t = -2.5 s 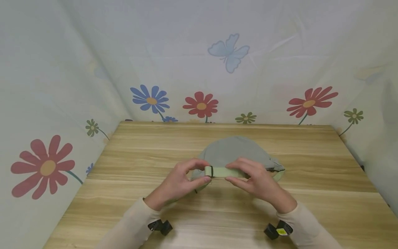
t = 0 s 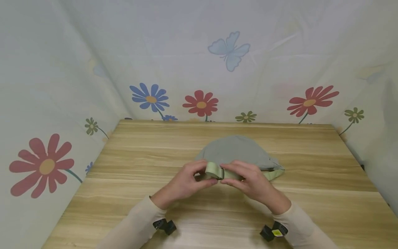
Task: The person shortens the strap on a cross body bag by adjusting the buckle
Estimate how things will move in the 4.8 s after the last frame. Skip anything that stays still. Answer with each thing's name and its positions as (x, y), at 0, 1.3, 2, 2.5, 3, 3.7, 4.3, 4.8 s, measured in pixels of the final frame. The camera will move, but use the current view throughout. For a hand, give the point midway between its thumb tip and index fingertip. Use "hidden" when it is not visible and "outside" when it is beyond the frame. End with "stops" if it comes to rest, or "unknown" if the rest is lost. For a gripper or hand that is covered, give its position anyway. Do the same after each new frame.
left hand: (213, 177) (187, 179) (213, 175) (209, 173) (212, 173) (209, 172) (211, 173) (206, 169)

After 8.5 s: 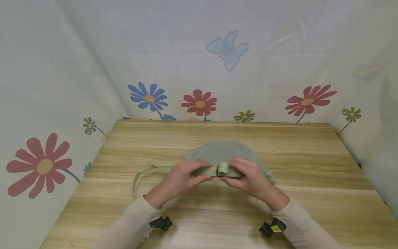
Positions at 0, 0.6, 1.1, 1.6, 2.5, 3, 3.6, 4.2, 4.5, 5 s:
left hand: (208, 172) (204, 172) (197, 171) (188, 172) (216, 167) (218, 169) (214, 166) (218, 167) (220, 167) (218, 170)
right hand: (217, 172) (216, 172) (223, 170) (224, 169) (224, 169) (222, 170) (226, 167) (223, 168) stops

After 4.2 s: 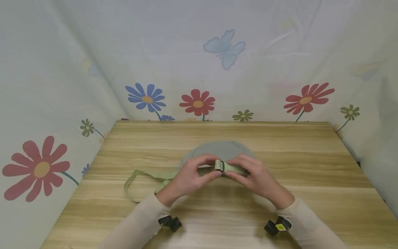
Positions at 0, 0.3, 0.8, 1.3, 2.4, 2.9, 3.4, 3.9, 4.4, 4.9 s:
left hand: (217, 167) (218, 167) (217, 170) (214, 171) (204, 172) (195, 174) (211, 172) (207, 170) (202, 174) (196, 180)
right hand: (221, 169) (221, 169) (221, 168) (221, 168) (221, 169) (220, 169) (219, 169) (221, 171) (226, 169) (232, 164)

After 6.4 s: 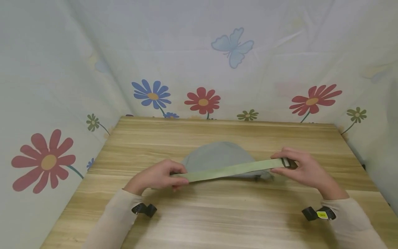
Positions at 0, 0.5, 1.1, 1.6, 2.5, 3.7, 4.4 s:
gray cross body bag with green strap: (220, 160) (221, 160) (226, 158) (229, 155) (226, 155) (230, 152) (226, 150)
left hand: (183, 182) (174, 179) (173, 171) (177, 165) (176, 165) (170, 161) (164, 153)
right hand: (267, 165) (287, 164) (294, 164) (294, 163) (287, 161) (288, 160) (299, 152)

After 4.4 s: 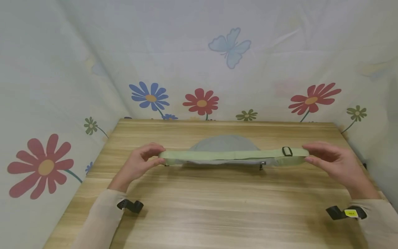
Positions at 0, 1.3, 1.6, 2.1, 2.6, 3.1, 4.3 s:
left hand: (162, 156) (164, 173) (166, 179) (167, 179) (169, 176) stops
right hand: (299, 152) (290, 173) (286, 181) (282, 184) (280, 179) stops

